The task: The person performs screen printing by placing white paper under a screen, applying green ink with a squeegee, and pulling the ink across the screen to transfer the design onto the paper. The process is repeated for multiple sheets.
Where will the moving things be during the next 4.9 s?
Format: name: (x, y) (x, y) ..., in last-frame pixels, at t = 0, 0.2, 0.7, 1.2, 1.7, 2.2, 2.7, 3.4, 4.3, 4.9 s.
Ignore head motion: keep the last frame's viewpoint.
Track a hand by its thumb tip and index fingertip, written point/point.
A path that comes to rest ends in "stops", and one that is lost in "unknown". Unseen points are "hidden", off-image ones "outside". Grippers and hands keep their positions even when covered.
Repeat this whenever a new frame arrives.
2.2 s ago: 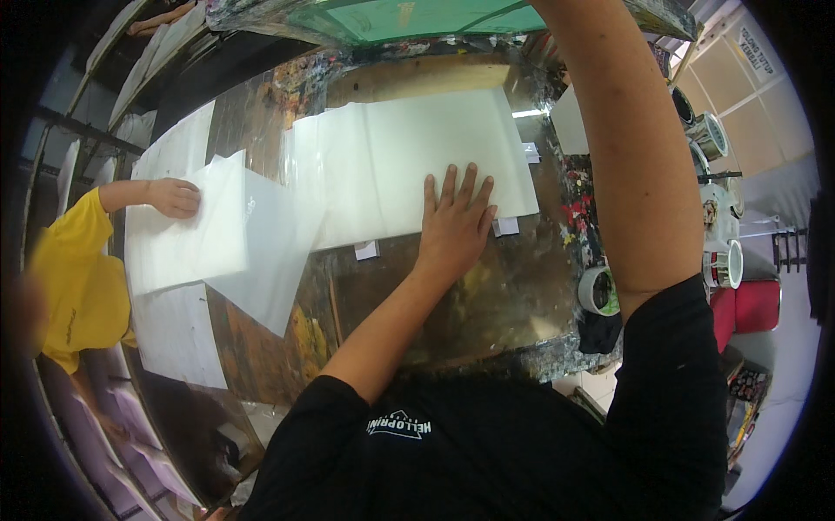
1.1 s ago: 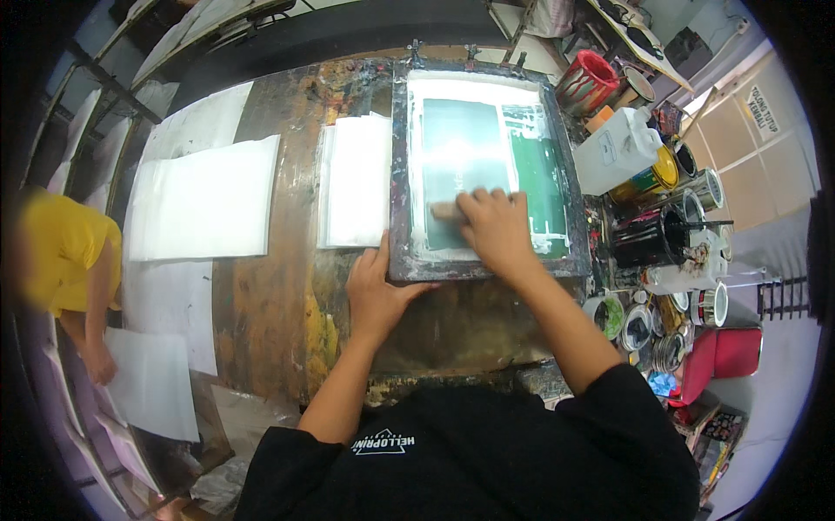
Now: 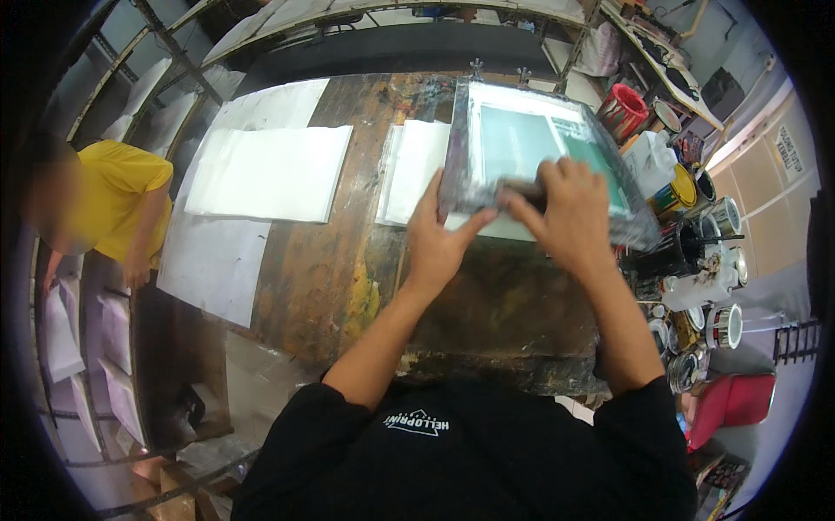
screen printing frame with green mesh: (535, 159) (540, 129) (554, 80) (560, 96) (568, 80) (565, 84) (550, 97) (529, 184) (541, 182) (583, 95)
wooden squeegee: (532, 190) (555, 108) hidden hidden hidden hidden hidden (511, 183) (511, 225) hidden
thin white sheet: (424, 169) (424, 169) (506, 180) (408, 150) (416, 133) (416, 133) (416, 133) hidden hidden hidden
thin white sheet: hidden hidden hidden (532, 181) (503, 190) (494, 194) (419, 176) stops
left hand: (494, 219)/(441, 167) (459, 193)/(417, 150) (446, 194)/(433, 165) (382, 170)/(360, 143) (538, 241)/(541, 216) (545, 240)/(549, 216) (536, 200)/(504, 159) (471, 284)/(436, 223) (470, 253)/(440, 207) (393, 192)/(369, 173)
right hand: (509, 196)/(546, 179) (518, 104)/(562, 105) (525, 11)/(571, 57) (520, 24)/(568, 54) outside/(576, 34) outside/(573, 35) (518, 59)/(553, 65) (511, 193)/(509, 180) (494, 237)/(515, 208) (461, 39)/(499, 34)

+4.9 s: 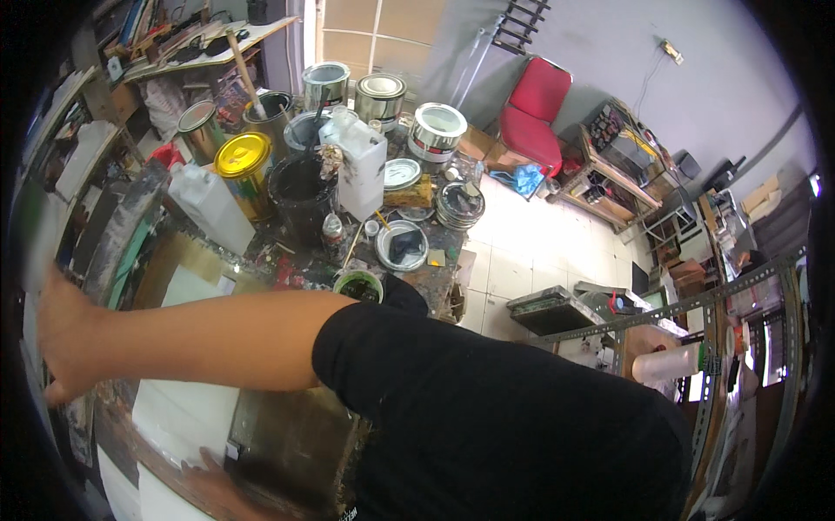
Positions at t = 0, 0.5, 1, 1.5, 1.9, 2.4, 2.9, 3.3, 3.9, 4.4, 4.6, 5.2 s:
screen printing frame with green mesh: (120, 254) (116, 262) (104, 297) (79, 348) (77, 336) (84, 325) (84, 331) (84, 316) (85, 322) (84, 337) (86, 347) (195, 341)
thin white sheet: (183, 404) (184, 401) (165, 448) outside outside outside outside hidden hidden hidden hidden hidden
thin white sheet: hidden hidden hidden (204, 362) (208, 363) (202, 355) (199, 353) (205, 354) (209, 354) (202, 363) (177, 433) (177, 433)
left hand: (197, 449)/(180, 459) (187, 439)/(169, 440) outside (241, 362)/(209, 352) (251, 322)/(223, 325) (240, 315)/(227, 321) (230, 295)/(217, 289) (260, 302)/(230, 288) (263, 304)/(224, 280) (256, 301)/(210, 288) (177, 374)/(140, 382) (276, 427)/(221, 438)
right hand: (65, 395)/(61, 333) (59, 389)/(60, 326) (54, 390)/(59, 314) unknown

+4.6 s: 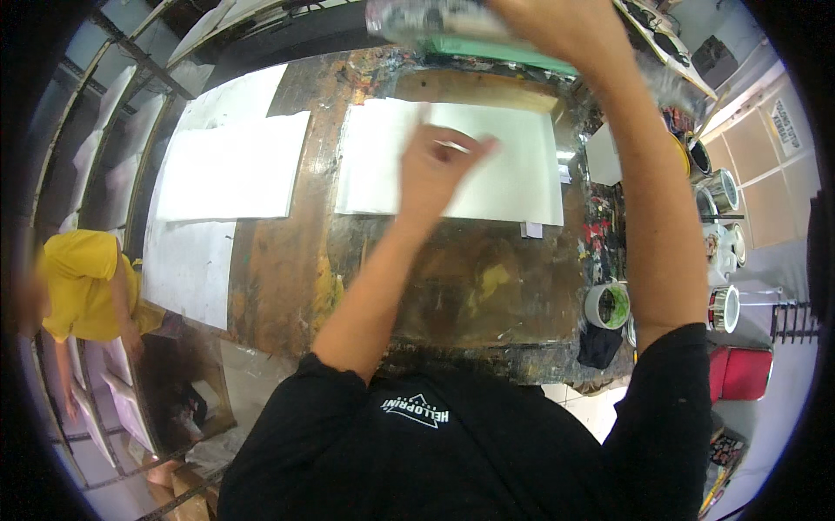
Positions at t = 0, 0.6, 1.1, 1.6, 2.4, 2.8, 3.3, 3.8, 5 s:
screen printing frame with green mesh: (509, 42) (498, 156) (496, 152) (498, 143) (507, 31) (530, 59) (500, 155) (494, 150) (516, 33)
wooden squeegee: hidden (474, 215) (474, 78) (483, 196) (496, 80) (500, 8) (479, 227) (475, 72) hidden
thin white sheet: (459, 163) (459, 163) (459, 163) (459, 163) (468, 157) (336, 154) (271, 179) (271, 179) hidden
thin white sheet: hidden hidden hidden hidden hidden (383, 155) (383, 155) (383, 155) (467, 162)
left hand: (495, 152)/(443, 106) (440, 261)/(399, 204) (443, 261)/(400, 200) (446, 225)/(397, 178) (393, 156)/(388, 155) (278, 151)/(229, 138) (439, 257)/(399, 205) (438, 262)/(398, 204) (398, 171)/(378, 149)
right hand: outside/(527, 24) (478, 231)/(475, 210) (473, 88)/(472, 75) (471, 203)/(498, 177) outside/(526, 10) (452, 5)/(515, 20) (485, 240)/(479, 217) (475, 79)/(475, 71) outside/(525, 8)

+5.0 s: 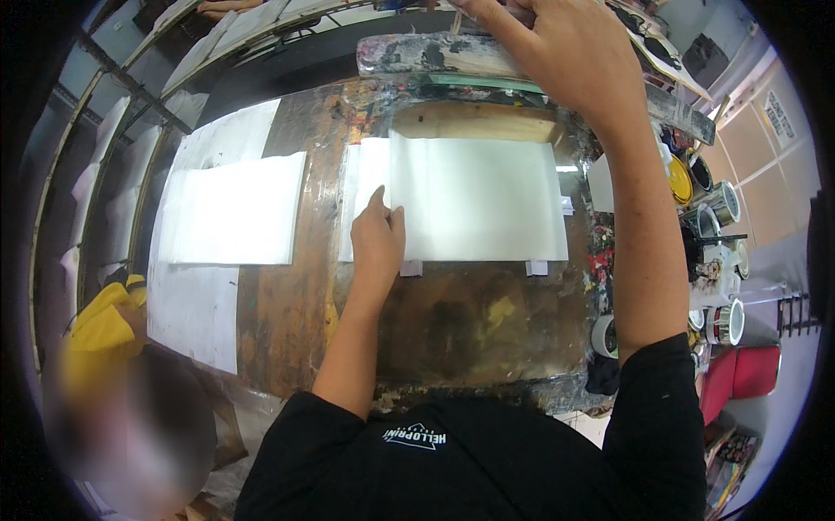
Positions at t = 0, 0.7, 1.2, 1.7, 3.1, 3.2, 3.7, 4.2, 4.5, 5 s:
screen printing frame with green mesh: (522, 72) (535, 84) (532, 75) (539, 72) (540, 71) (534, 70) (529, 60) (526, 64) (520, 61) (530, 64)
thin white sheet: (470, 199) (306, 225) (306, 225) (306, 225) (306, 225) (306, 225) (306, 225) (306, 225) (306, 225) hidden
left hand: (400, 212)/(377, 188) (488, 245)/(499, 227) (522, 230)/(534, 220) (541, 221)/(522, 213) (547, 218)/(546, 213) (541, 216)/(538, 207) (547, 225)/(538, 202) (552, 236)/(540, 218) (493, 190)/(504, 167) (412, 192)/(386, 177)
right hand: outside/(529, 39) outside/(527, 36) outside/(517, 8) outside/(514, 6) outside/(522, 10) outside/(518, 11) outside/(519, 8) outside/(520, 17) outside outside/(506, 6)

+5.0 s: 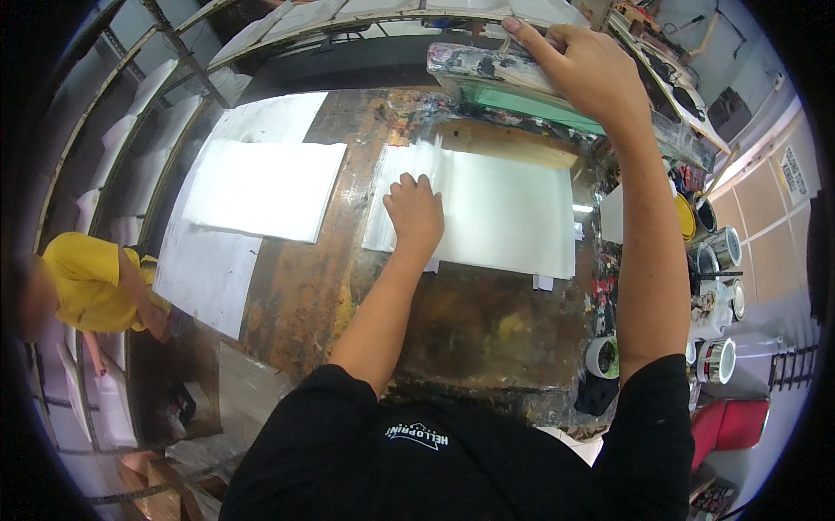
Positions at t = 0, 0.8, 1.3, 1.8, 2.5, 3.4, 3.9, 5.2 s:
screen printing frame with green mesh: (561, 98) (566, 102) (573, 112) (556, 113) (520, 212) (521, 204) (537, 149) (556, 124)
wooden squeegee: hidden hidden hidden hidden (491, 263) (498, 228) (541, 115) (543, 66)
thin white sheet: (489, 212) (487, 217) (496, 217) (412, 198) (412, 198) (412, 198) (412, 198) (398, 200)
left hand: (439, 201)/(417, 183) (534, 272)/(539, 247) (510, 161)/(495, 141) (482, 153)/(460, 115) (454, 306)/(422, 251) (454, 294)/(421, 243) (426, 231)/(400, 205) (391, 200)/(378, 180)
right hand: (512, 36)/(548, 46) (513, 2)/(568, 46) (520, 10)/(571, 48) (502, 31)/(553, 75) (495, 278)/(495, 258) (497, 241)/(504, 222) (502, 112)/(556, 126) (504, 60)/(555, 90)

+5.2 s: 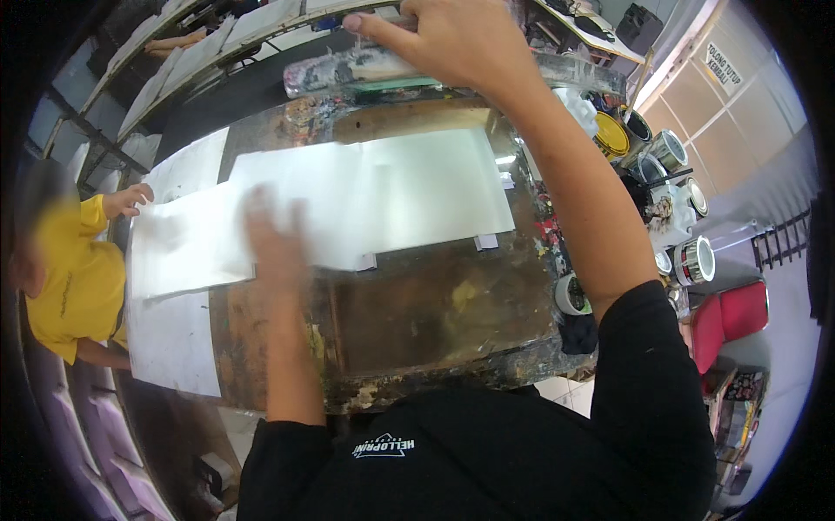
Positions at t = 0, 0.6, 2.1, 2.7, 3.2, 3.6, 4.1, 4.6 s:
screen printing frame with green mesh: (437, 76) (438, 55) (447, 168) (436, 174) (438, 166) (443, 132) (426, 67) (433, 79)
wooden squeegee: (407, 23) hidden (431, 224) (399, 120) (423, 186) (427, 121) (413, 75) (398, 29)
thin white sheet: (313, 206) (132, 414) (132, 414) (132, 414) hidden hidden hidden hidden
thin white sheet: (424, 189) (415, 184) (333, 196) (333, 196) (333, 196) (333, 196) (416, 187) (294, 217)
left hand: (310, 208)/(292, 192) (461, 220)/(459, 197) (402, 272)/(354, 232) (402, 289)/(354, 243) (403, 278)/(353, 237) (375, 204)/(311, 169) (340, 228)/(334, 240) (236, 227)/(200, 217)
right hand: (361, 31)/(429, 44) outside/(434, 9) (438, 239)/(432, 216) (401, 130)/(398, 118) (426, 200)/(428, 182) (388, 132)/(439, 105) (361, 18)/(438, 40) (360, 38)/(430, 44)

